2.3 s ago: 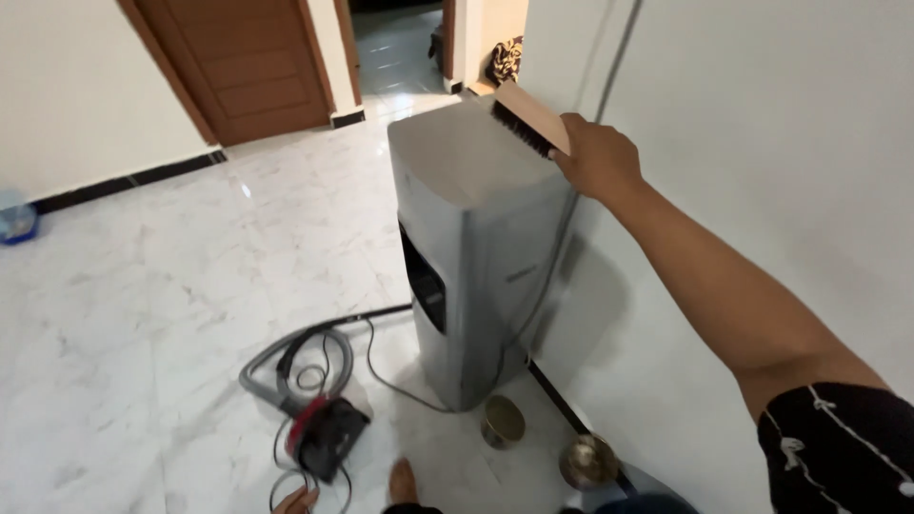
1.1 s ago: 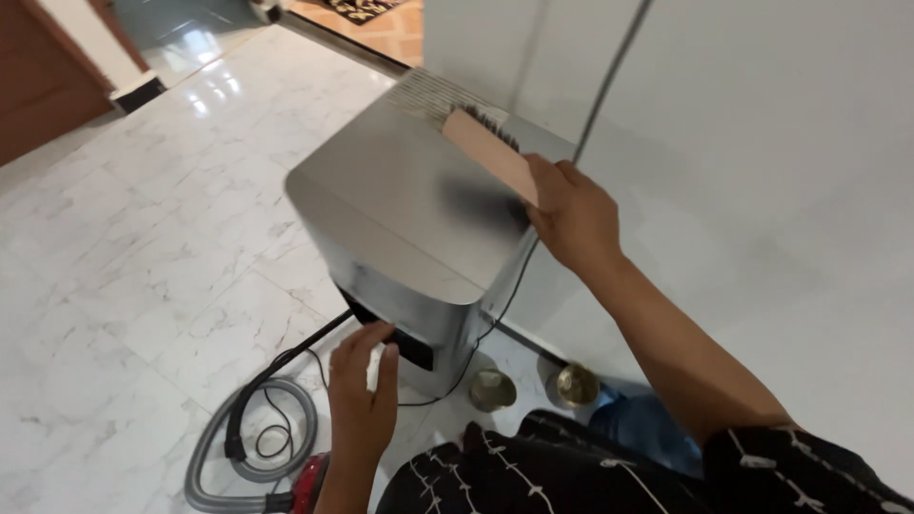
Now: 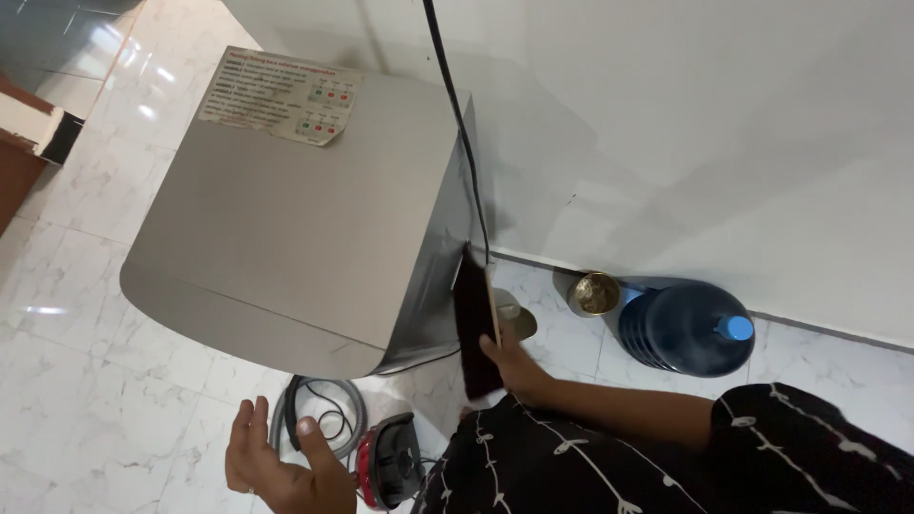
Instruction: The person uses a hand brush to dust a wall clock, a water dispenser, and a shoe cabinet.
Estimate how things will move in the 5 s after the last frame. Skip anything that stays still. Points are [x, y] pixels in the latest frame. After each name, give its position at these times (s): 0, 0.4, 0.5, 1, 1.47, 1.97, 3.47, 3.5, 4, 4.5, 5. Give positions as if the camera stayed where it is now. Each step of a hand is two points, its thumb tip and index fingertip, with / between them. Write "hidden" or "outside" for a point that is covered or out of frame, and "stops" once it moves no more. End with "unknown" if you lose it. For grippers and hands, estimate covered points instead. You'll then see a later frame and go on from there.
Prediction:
hand brush with dark bristles: [478, 323] [479, 302] [482, 312] [515, 323] [519, 348] [293, 118] outside outside outside outside outside
left hand: [303, 423]/[263, 406] [304, 421]/[260, 400] [299, 422]/[255, 401] [221, 445]/[160, 442] [226, 473]/[173, 466] [270, 463]/[229, 441] outside outside outside outside outside
right hand: [487, 332]/[487, 322] [485, 306]/[484, 300] [487, 315]/[488, 305] [532, 334]/[529, 322] [535, 362]/[530, 338] [369, 155]/[352, 103] outside outside outside unknown

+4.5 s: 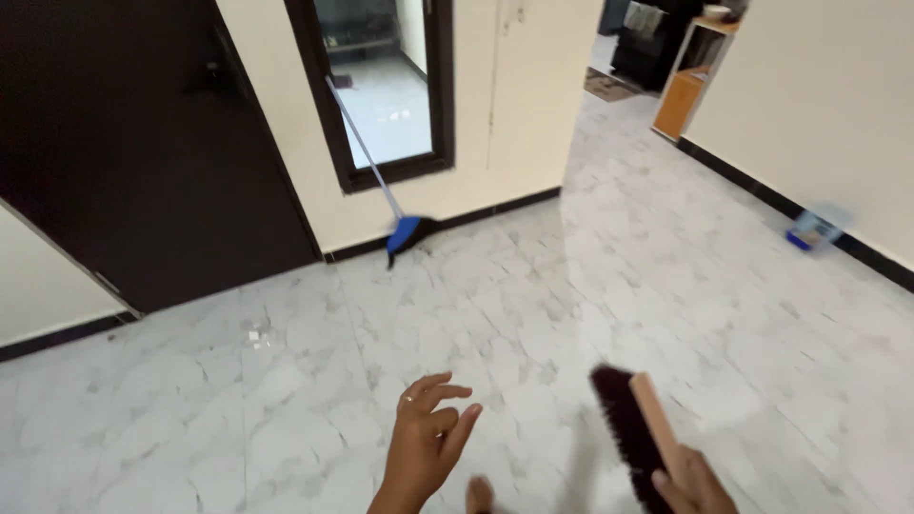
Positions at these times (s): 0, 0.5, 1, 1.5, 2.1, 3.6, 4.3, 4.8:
hand brush with dark bristles: [584, 325] [460, 179] [396, 87] [383, 14] outside outside [397, 21] [386, 14]
left hand: [474, 414]/[446, 440] [342, 227]/[346, 235] [334, 79]/[318, 43] [341, 11]/[339, 1] outside outside outside outside

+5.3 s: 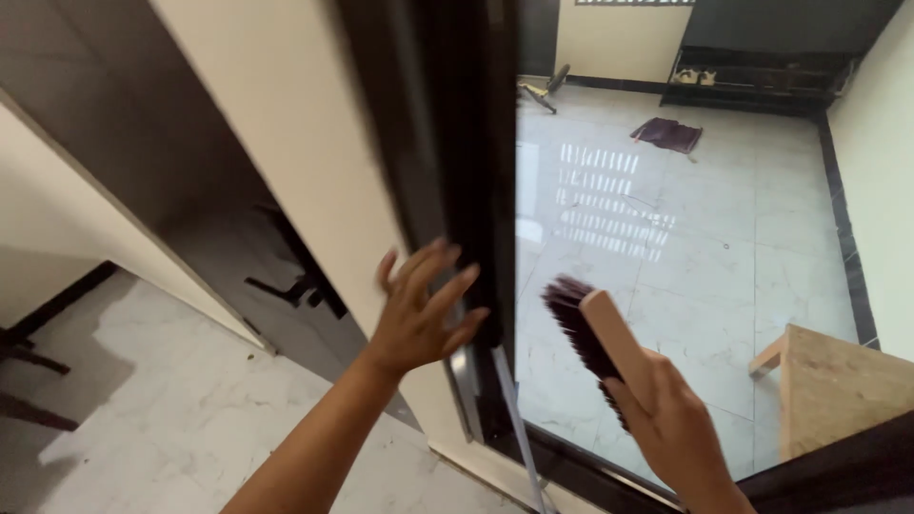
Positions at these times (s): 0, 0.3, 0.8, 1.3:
hand brush with dark bristles: [606, 346] [516, 371] [275, 253] [275, 266]
dark brown door with black lock: [164, 178] [164, 178] [179, 209] [171, 210]
left hand: [478, 306]/[462, 262] [318, 308]/[274, 277] [319, 321]/[307, 303] [320, 313]/[315, 303]
right hand: [610, 381]/[632, 355] [509, 404]/[540, 377] [277, 289]/[283, 256] [276, 301]/[284, 267]

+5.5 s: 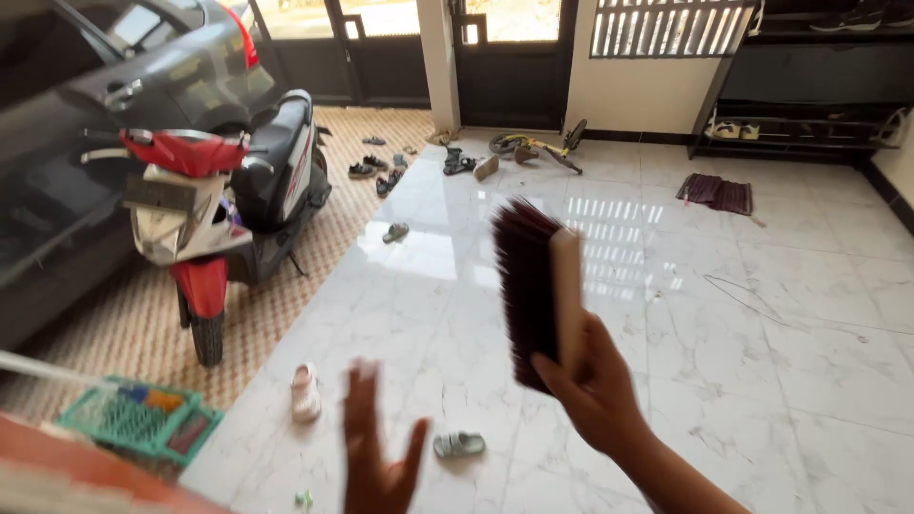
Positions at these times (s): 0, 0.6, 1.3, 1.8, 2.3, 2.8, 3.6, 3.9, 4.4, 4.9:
hand brush with dark bristles: [543, 297] [601, 229] [666, 156] [668, 59] [694, 24] [794, 18] outside outside outside outside
right hand: [539, 368]/[556, 323] [603, 239]/[614, 228] [671, 166]/[688, 150] [677, 66]/[685, 59] [696, 32]/[707, 27] [788, 22]/[805, 21] outside outside outside outside

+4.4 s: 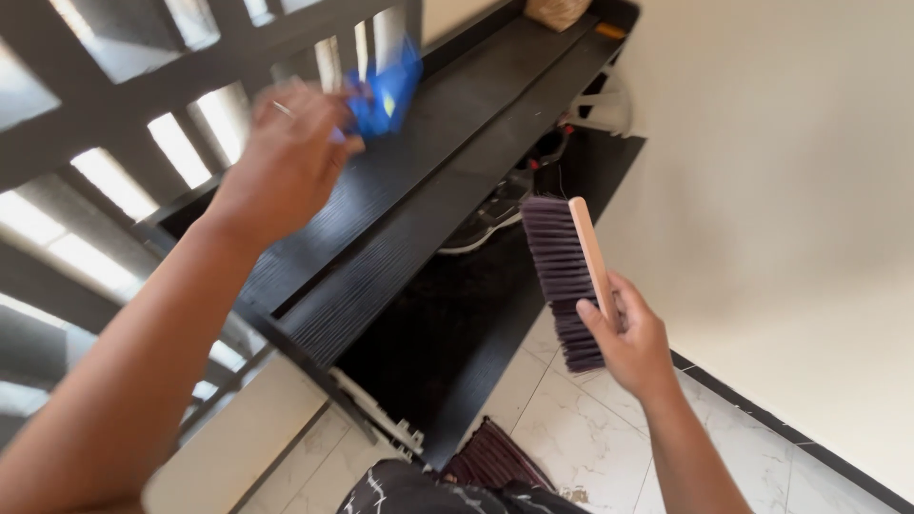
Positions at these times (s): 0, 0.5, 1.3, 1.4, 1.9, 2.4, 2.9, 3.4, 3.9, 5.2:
hand brush with dark bristles: [574, 280] [416, 252] [313, 279] [336, 233] [294, 198] [240, 220] [343, 121] [352, 101] [352, 145] [489, 261]
flat blue plastic case: [383, 97] [15, 211] [32, 280] [36, 282] [19, 268] [8, 250] [1, 247] outside outside [219, 306]
left hand: [343, 149]/[340, 128] outside/[5, 242] outside/[97, 270] outside/[96, 273] [41, 257]/[83, 262] [22, 265]/[79, 259] [15, 266]/[70, 263] [23, 267]/[62, 272] [8, 250]/[52, 254] [214, 337]/[253, 308]
right hand: [579, 304]/[596, 268] [430, 289]/[436, 250] [336, 303]/[337, 264] [353, 261]/[360, 225] [310, 231]/[312, 192] [274, 260]/[250, 216] [350, 166]/[359, 133] [373, 143]/[381, 104] [367, 190]/[377, 152] [479, 307]/[508, 270]

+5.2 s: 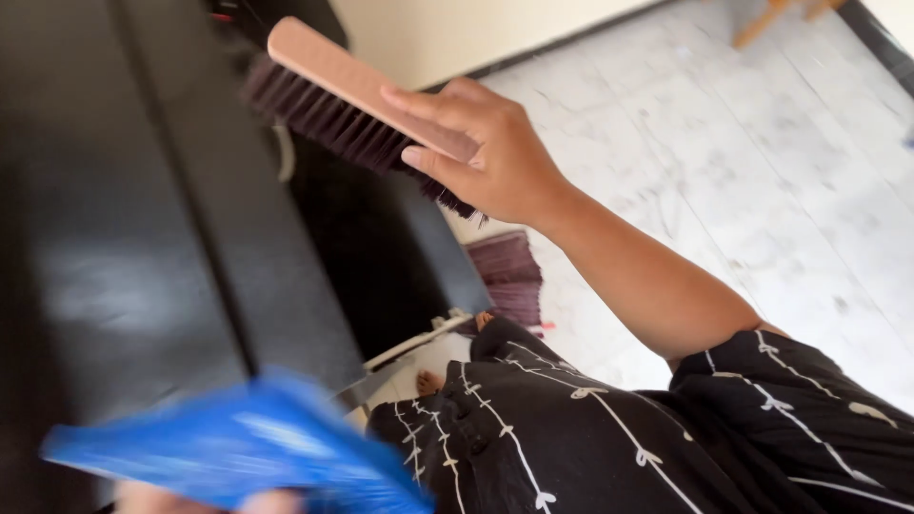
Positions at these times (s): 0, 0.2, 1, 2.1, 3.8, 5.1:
hand brush with dark bristles: [368, 114] [517, 94] [826, 201] [222, 292] hidden outside
flat blue plastic case: [250, 450] [544, 414] [553, 269] hidden hidden hidden
left hand: [291, 464]/[271, 411] [499, 433]/[475, 383] [553, 348]/[551, 298] [200, 383]/[34, 424] [170, 285]/outside [176, 386]/[30, 472]
right hand: [410, 161]/[393, 100] [539, 143]/[552, 79] [840, 228]/[858, 186] [301, 277]/[232, 262] unknown

